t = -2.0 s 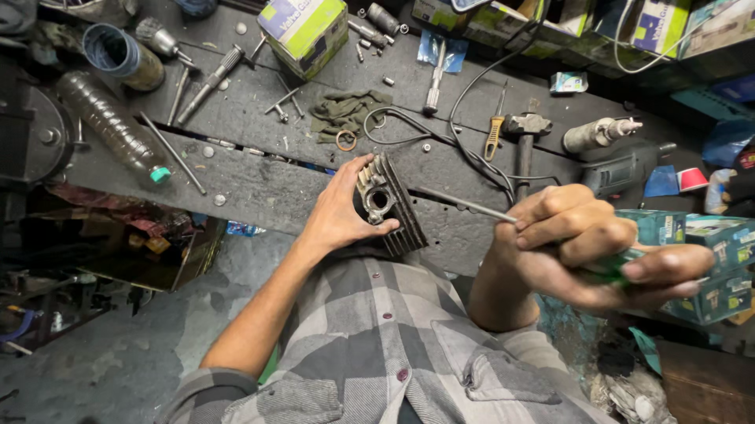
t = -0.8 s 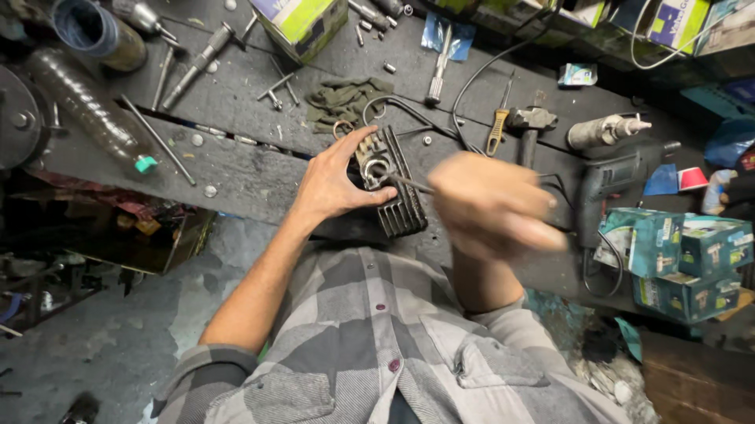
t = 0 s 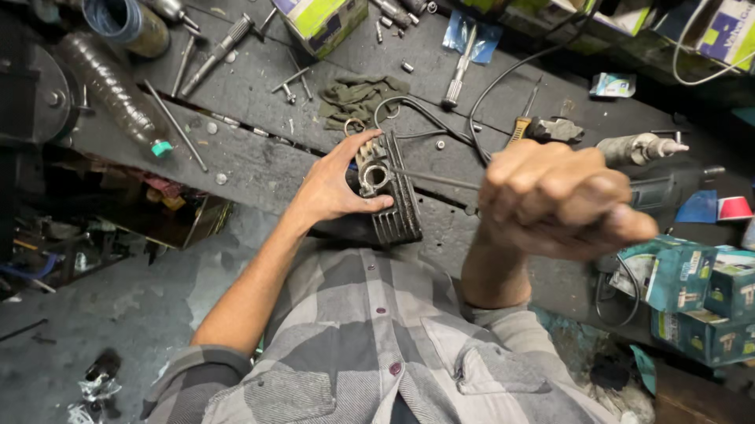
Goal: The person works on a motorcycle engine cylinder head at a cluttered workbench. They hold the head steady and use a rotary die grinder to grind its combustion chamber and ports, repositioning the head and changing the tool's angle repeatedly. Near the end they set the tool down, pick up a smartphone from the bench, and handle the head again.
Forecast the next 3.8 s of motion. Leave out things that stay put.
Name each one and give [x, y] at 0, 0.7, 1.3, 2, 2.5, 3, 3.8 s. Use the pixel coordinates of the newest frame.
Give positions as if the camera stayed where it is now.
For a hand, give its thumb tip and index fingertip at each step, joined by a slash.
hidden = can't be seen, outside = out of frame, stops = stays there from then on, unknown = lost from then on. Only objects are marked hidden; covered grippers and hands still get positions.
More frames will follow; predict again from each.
finned engine cylinder head: [388, 188] [386, 194] [417, 184] [427, 179] [445, 185] [429, 198] [428, 207]
long green-handled screwdriver: [478, 187] [390, 181] [443, 200] [438, 180] [485, 185] [529, 259] [495, 242]
left hand: [388, 203]/[376, 130] [387, 214]/[381, 136] [430, 201]/[388, 124] [437, 199]/[397, 124] [437, 216]/[398, 136] [423, 212]/[396, 168] [419, 224]/[399, 179]
right hand: [606, 200]/[543, 220] [528, 187]/[486, 204] [569, 301]/[543, 250] [595, 222]/[573, 185] [594, 192]/[553, 180] [642, 387]/[692, 382] [563, 293]/[575, 300]

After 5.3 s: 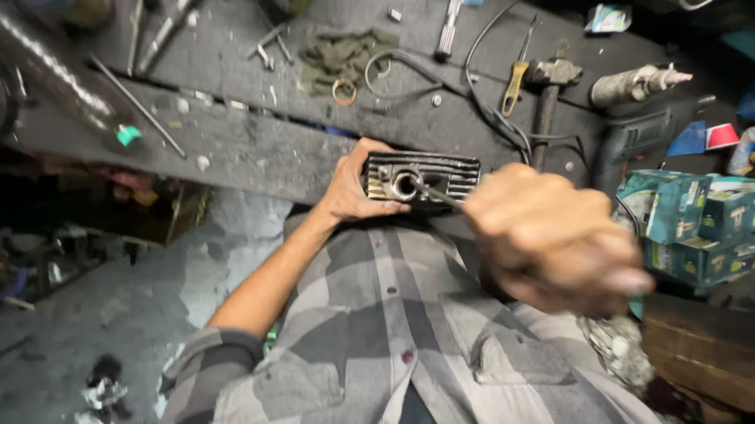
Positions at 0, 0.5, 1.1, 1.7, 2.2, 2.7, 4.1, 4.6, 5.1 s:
finned engine cylinder head: [422, 181] [409, 195] [409, 197] [437, 162] [420, 139] [421, 155] [349, 168] [315, 157] [314, 157]
long green-handled screwdriver: [460, 206] [419, 191] hidden hidden [496, 186] [517, 221] [588, 122] [610, 42] outside
left hand: [403, 204]/[391, 154] [402, 220]/[397, 167] [405, 222]/[407, 165] [447, 180]/[409, 134] [432, 164]/[386, 112] [449, 202]/[417, 117] [320, 210]/[325, 146] [267, 187]/[259, 150] [264, 186]/[259, 152]
right hand: [607, 258]/[542, 244] [470, 146]/[471, 182] [460, 152]/[452, 140] [527, 231]/[509, 213] [587, 232]/[548, 219] [506, 237]/[559, 278] [682, 151]/[637, 144] outside outside

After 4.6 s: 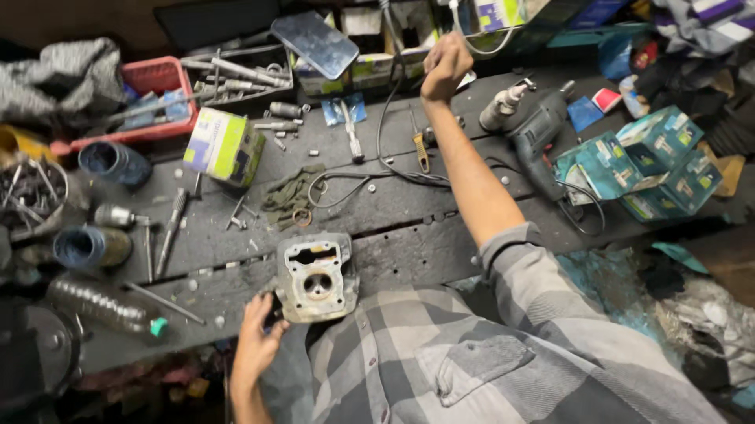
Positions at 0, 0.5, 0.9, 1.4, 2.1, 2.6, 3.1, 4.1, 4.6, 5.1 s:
finned engine cylinder head: [316, 278] [316, 278] [319, 278] [326, 270] [324, 268] [327, 268] [313, 258] [272, 234] stops
long green-handled screwdriver: [446, 100] [444, 63] [428, 79] stops
grey corded electric drill: [540, 132] [540, 132] [540, 132] [540, 132] [557, 114] [636, 196] [705, 202] [371, 250] [362, 254] [364, 248]
left hand: [287, 322]/[269, 294] [284, 322]/[269, 296] [289, 320]/[271, 294] [355, 317]/[279, 298] [359, 297]/[280, 303] [350, 313]/[297, 259] [327, 300]/[283, 245] [379, 259]/[376, 231] [360, 236]/[357, 239] [363, 225]/[360, 233]
right hand: [451, 38]/[438, 64] [446, 70]/[461, 38] [442, 102]/[445, 63] [531, 169]/[566, 141] [533, 128]/[577, 94] [661, 178]/[684, 159] [723, 213]/outside [387, 275]/[389, 226] [394, 270]/[372, 230] [398, 267]/[377, 228]

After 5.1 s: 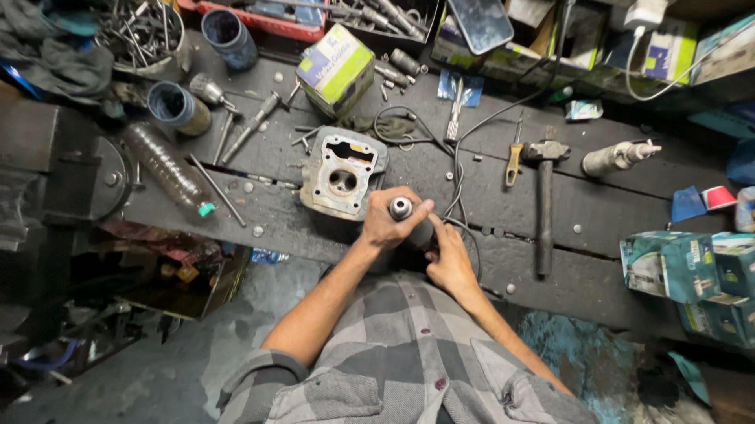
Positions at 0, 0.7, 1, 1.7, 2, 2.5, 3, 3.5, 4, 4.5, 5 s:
steel rotary grinding bit: hidden outside outside [408, 167] [401, 178] [395, 189] [386, 193] [381, 200] [382, 202] [378, 203] [381, 195]
left hand: [427, 206]/[419, 212] [434, 200]/[419, 180] [434, 206]/[421, 207] [434, 196]/[425, 190] [431, 197]/[419, 188] [402, 200]/[408, 189] [391, 208]/[402, 201] [390, 210]/[397, 206] [394, 210]/[398, 204] [418, 203]/[411, 209] [415, 196]/[411, 204]
right hand: [429, 258]/[428, 214] [375, 21]/[378, 13] [373, 23]/[384, 6] [410, 176]/[411, 159] [420, 183]/[408, 160] [446, 267]/[453, 256] [431, 250]/[433, 238] [433, 254]/[434, 239] [432, 254]/[433, 237] [431, 252]/[432, 237] [431, 246]/[431, 233]

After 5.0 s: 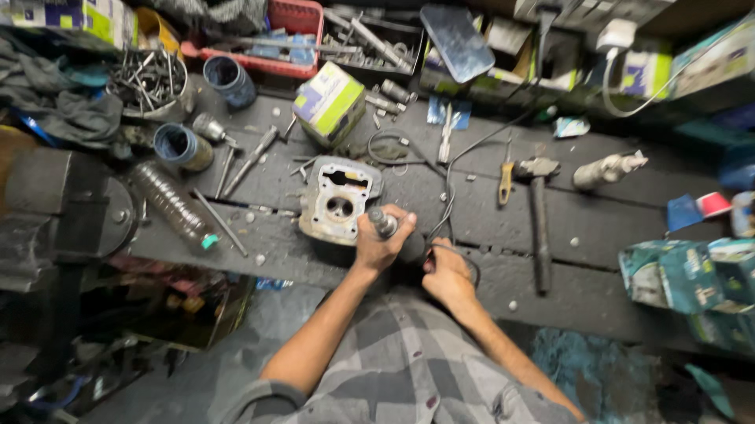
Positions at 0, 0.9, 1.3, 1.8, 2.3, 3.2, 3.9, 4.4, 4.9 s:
steel rotary grinding bit: [379, 218] [375, 225] [371, 220] [362, 218] [346, 219] [353, 215] [370, 195] [362, 194] [357, 200]
T-shaped chuck key: hidden hidden hidden hidden [652, 142] [631, 150] [637, 174] [594, 188] [599, 188]
left hand: [412, 217]/[408, 226] [409, 220]/[406, 228] [407, 217]/[403, 225] [403, 228]/[395, 233] [395, 225]/[388, 235] [392, 228]/[386, 211] [394, 220]/[391, 198] [389, 221]/[388, 189] [387, 226]/[380, 191]
right hand: [431, 266]/[431, 253] [426, 284]/[445, 274] [426, 269]/[428, 257] [422, 269]/[424, 256] [416, 276]/[416, 260] [631, 145]/[650, 134] [660, 168]/[662, 170] [600, 183]/[630, 170] [601, 192]/[617, 185]

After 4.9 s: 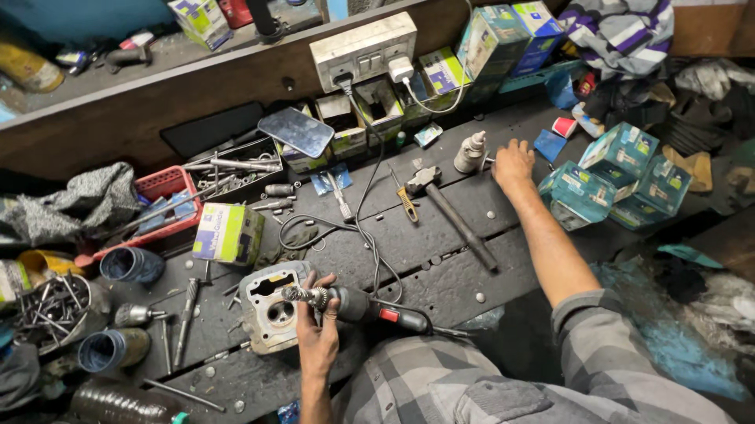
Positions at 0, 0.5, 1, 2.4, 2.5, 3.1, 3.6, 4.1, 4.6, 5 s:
grey corded electric drill: [352, 304] [347, 310] [362, 307] [372, 310] [375, 311] [371, 313] [374, 308] [374, 313] [377, 315] [370, 315]
steel rotary grinding bit: [297, 294] [286, 303] [318, 302] [314, 296] [311, 303] [315, 302] [317, 295] [314, 299] [321, 281] [316, 294]
T-shaped chuck key: [488, 160] [486, 181] [385, 260] [349, 298] [348, 302] [348, 302] [350, 296] [350, 304] [343, 305] [352, 311]
left hand: [335, 300]/[314, 274] [330, 305]/[309, 281] [337, 308]/[323, 288] [372, 299]/[323, 272] [367, 292]/[325, 270] [365, 298]/[303, 276] [361, 294]/[300, 269] [363, 299]/[303, 269] [358, 306]/[333, 263] [344, 308]/[330, 286]
right hand: [493, 162]/[500, 150] [490, 184]/[492, 178] [383, 264]/[383, 264] [344, 265]/[348, 254] [337, 251]/[337, 231] [296, 234]/[280, 217] [302, 240]/[289, 225] [316, 241]/[289, 235] [326, 262]/[317, 259] [328, 197]/[335, 188]

